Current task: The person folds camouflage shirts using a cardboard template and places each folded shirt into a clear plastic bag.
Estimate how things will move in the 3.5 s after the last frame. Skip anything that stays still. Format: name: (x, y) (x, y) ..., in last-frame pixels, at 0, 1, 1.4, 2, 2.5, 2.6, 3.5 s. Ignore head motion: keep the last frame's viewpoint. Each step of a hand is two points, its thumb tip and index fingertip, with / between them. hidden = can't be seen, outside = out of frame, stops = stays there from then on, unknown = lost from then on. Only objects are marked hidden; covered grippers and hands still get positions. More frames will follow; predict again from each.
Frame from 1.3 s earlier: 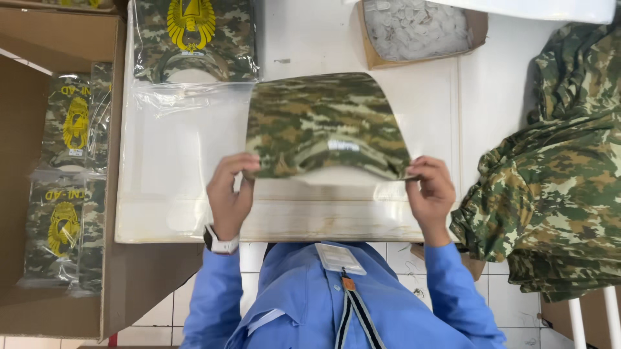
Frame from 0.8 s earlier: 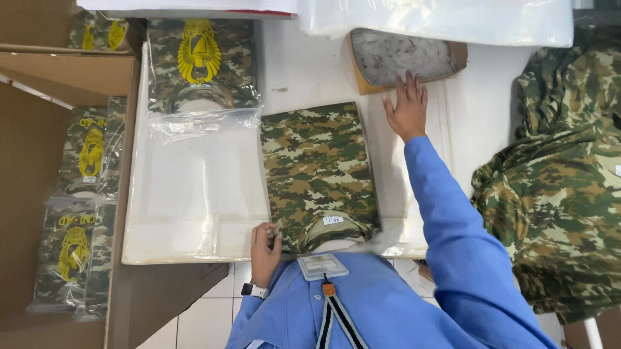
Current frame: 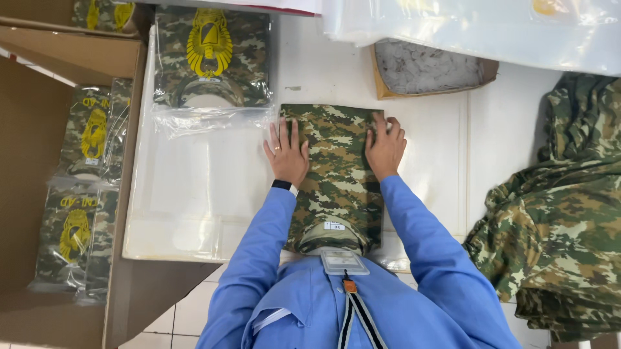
clear plastic bag with yellow emblem: hidden outside outside (323, 160) (314, 173) (316, 183) (338, 226)
left hand: (302, 141)/(291, 120) (258, 197)/(253, 177) (277, 119)/(285, 98) (260, 202)/(263, 192) (273, 237)/(268, 213) (271, 228)/(264, 209) (286, 247)/(293, 243)
right hand: (370, 133)/(380, 115) outside (370, 26)/(370, 10) (352, 238)/(344, 234) (262, 252)/(262, 231) (263, 244)/(263, 230) (322, 251)/(325, 261)

